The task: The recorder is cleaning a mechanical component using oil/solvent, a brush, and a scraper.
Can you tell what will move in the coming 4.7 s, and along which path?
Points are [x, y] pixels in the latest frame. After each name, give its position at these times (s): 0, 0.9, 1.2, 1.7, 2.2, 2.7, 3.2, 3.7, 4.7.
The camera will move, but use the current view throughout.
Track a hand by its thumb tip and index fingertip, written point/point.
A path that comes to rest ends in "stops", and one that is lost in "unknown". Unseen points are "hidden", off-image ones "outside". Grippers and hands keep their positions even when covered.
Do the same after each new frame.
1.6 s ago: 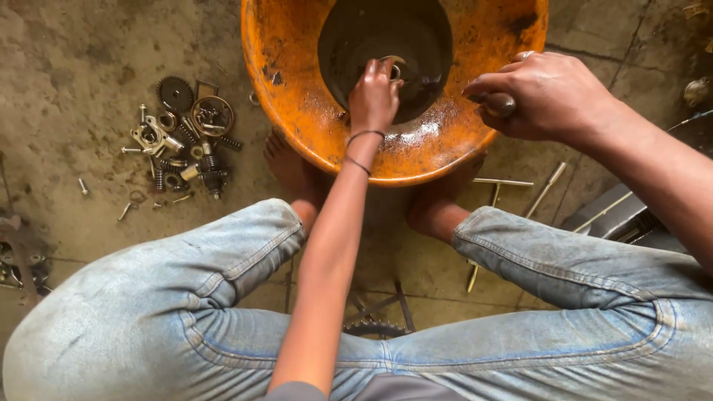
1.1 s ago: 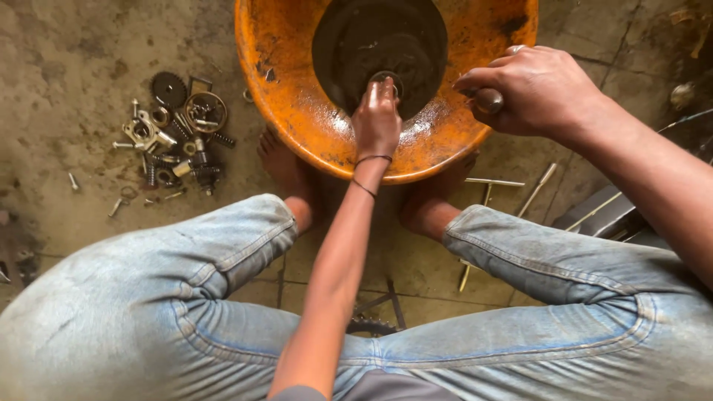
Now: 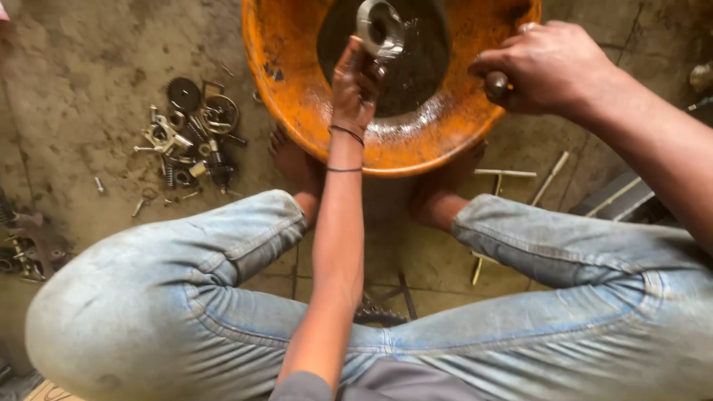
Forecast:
round metal flanged cover: [380, 28] [402, 64] [401, 66] [425, 67] [418, 61] [422, 56] [432, 57] [414, 49] [352, 76]
dark-handled cleaning brush: [497, 84] [466, 87] [466, 93] [425, 73] [442, 65] [448, 55] [445, 51] [488, 55] [468, 89]
left hand: [357, 49]/[367, 37] [390, 75]/[406, 64] [391, 76]/[407, 69] [403, 72]/[417, 64] [396, 51]/[414, 49] [394, 37]/[425, 42] [404, 38]/[434, 41] [379, 39]/[422, 36] [326, 57]/[361, 57]
right hand: [496, 86]/[480, 74] [443, 112]/[449, 94] [440, 111]/[431, 86] [416, 97]/[394, 59] [418, 88]/[402, 54] [418, 78]/[440, 74] [424, 72]/[433, 68] [445, 20]/[459, 42] [499, 66]/[507, 61]

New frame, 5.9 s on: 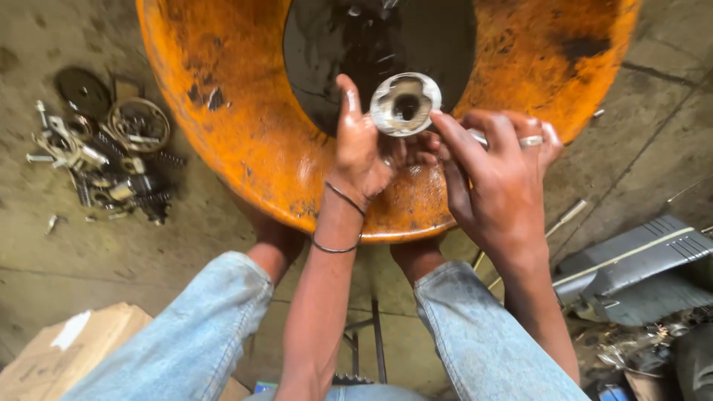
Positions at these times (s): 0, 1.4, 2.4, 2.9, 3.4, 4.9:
round metal flanged cover: [405, 105] [437, 115] [365, 139] [345, 113] [369, 141] [393, 110]
left hand: [335, 78]/[428, 94] [372, 73]/[453, 89] [347, 114]/[353, 108] [312, 88]/[344, 90] [349, 131]/[385, 136] [375, 111]/[403, 103]
right hand: [440, 155]/[442, 121] [406, 181]/[432, 146] outside [394, 388]/[391, 365] [367, 392]/[320, 357] [401, 345]/[394, 279]

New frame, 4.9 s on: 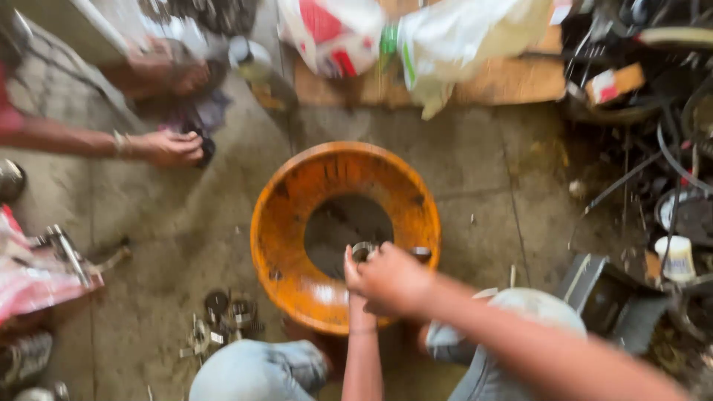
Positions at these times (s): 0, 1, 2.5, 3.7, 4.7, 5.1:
round metal flanged cover: [362, 253] [359, 227] [350, 218] [349, 218] [365, 243] [396, 235]
rusty yellow scraper blade: hidden hidden hidden [404, 93] [452, 249] [429, 259]
left hand: [353, 256]/[366, 249] [340, 217]/[350, 215] [330, 210]/[341, 209] [332, 213]/[341, 209] [346, 233]/[354, 232] [377, 225]/[388, 217]
right hand: [369, 299]/[355, 271] [416, 98]/[423, 78] [422, 101]/[424, 93] [416, 95]/[417, 93] [456, 256]/[450, 244] [435, 273]/[432, 250]

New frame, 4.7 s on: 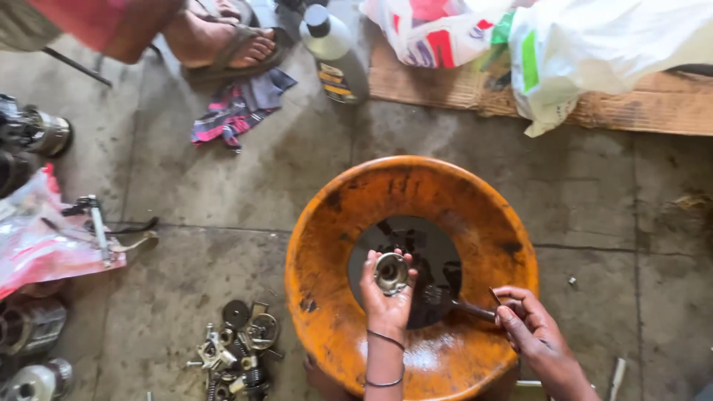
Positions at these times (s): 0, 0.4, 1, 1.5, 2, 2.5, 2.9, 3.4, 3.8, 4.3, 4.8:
round metal flanged cover: [390, 272] [431, 273] [453, 266] [450, 266] [451, 265] [460, 261] [448, 259] [460, 266] [450, 259] [475, 260] [457, 271]
rusty yellow scraper blade: [498, 303] [469, 316] [449, 290] [448, 281] [445, 283] [456, 282] [448, 281] [452, 279] [451, 279] [481, 269] [467, 268]
left hand: [369, 255]/[379, 256] [409, 255]/[424, 247] [429, 250]/[459, 254] [427, 254]/[457, 255] [432, 256]/[443, 257] [434, 259]/[463, 259] [428, 258]/[455, 259] [437, 272]/[448, 263] [429, 260]/[443, 257] [452, 255]/[458, 257] [438, 269]/[447, 265]
right hand: [502, 314]/[497, 294] [473, 337]/[475, 307] [449, 303]/[448, 276] [449, 293]/[450, 271] [447, 294]/[448, 272] [460, 298]/[460, 276] [447, 293]/[450, 271] [449, 291]/[453, 271] [449, 290]/[453, 272] [480, 264]/[485, 252] [464, 272]/[474, 255]

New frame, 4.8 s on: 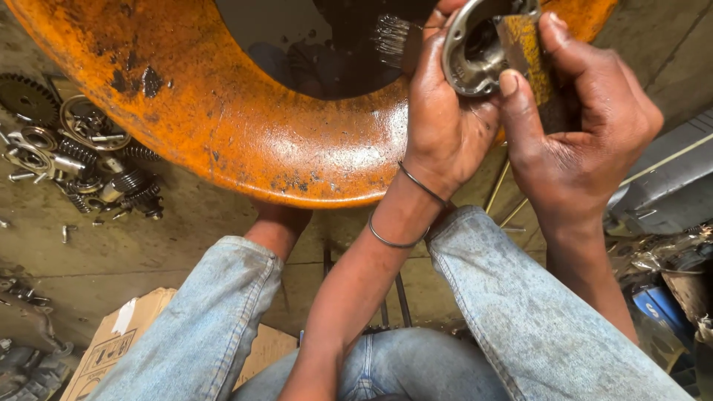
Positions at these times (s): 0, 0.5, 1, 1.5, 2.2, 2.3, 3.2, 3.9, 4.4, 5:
round metal flanged cover: [486, 45] [489, 53] [488, 54] [474, 53] [475, 65] [478, 63] [482, 64] [483, 66] [452, 67] [471, 72]
rusty yellow scraper blade: [528, 61] [528, 53] [516, 64] [545, 66] [540, 101] [536, 96] [493, 117] [486, 111] [480, 106] [496, 101]
left hand: [444, 37]/[468, 29] [464, 52]/[488, 45] [446, 42]/[492, 32] [436, 42]/[467, 27] [437, 40]/[460, 39] [439, 52]/[464, 56] [438, 38]/[460, 40] [446, 54]/[456, 56] [406, 38]/[445, 47] [415, 68]/[454, 57]
right hand: [519, 73]/[559, 24] [519, 91]/[550, 36] [511, 88]/[543, 42] [539, 107]/[563, 58] [535, 126]/[552, 97] [534, 113]/[552, 96] [495, 131]/[504, 99] [514, 127]/[501, 105] [521, 122]/[509, 96] [507, 129]/[507, 93]

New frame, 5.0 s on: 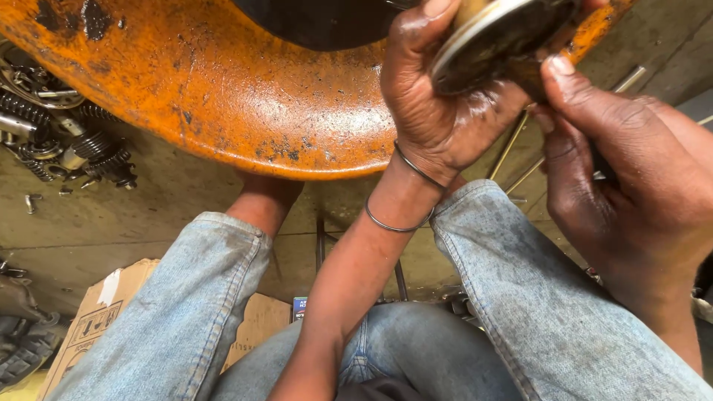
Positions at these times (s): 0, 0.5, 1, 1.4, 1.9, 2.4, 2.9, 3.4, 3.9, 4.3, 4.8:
round metal flanged cover: [504, 39] [495, 40] [488, 29] [498, 25] [491, 31] [497, 23] [509, 32] [437, 25] [461, 31] [485, 27] [505, 26]
rusty yellow scraper blade: [535, 80] [517, 89] [506, 84] [571, 52] [505, 90] [521, 92] [527, 96] [533, 92] [516, 96] [507, 101] [518, 93]
left hand: [431, 31]/[484, 19] [435, 2]/[498, 9] outside outside outside outside outside [383, 12]/outside [407, 21]/outside [422, 3]/[468, 8] [465, 12]/[471, 5]
right hand: [544, 116]/[553, 71] [540, 112]/[544, 76] [531, 116]/[537, 75] [595, 108]/[596, 58] [524, 118]/[538, 78] [523, 125]/[540, 66] [521, 115]/[540, 64] [534, 124]/[555, 66] [517, 113]/[542, 70] [506, 128]/[519, 69] [544, 124]/[529, 67]

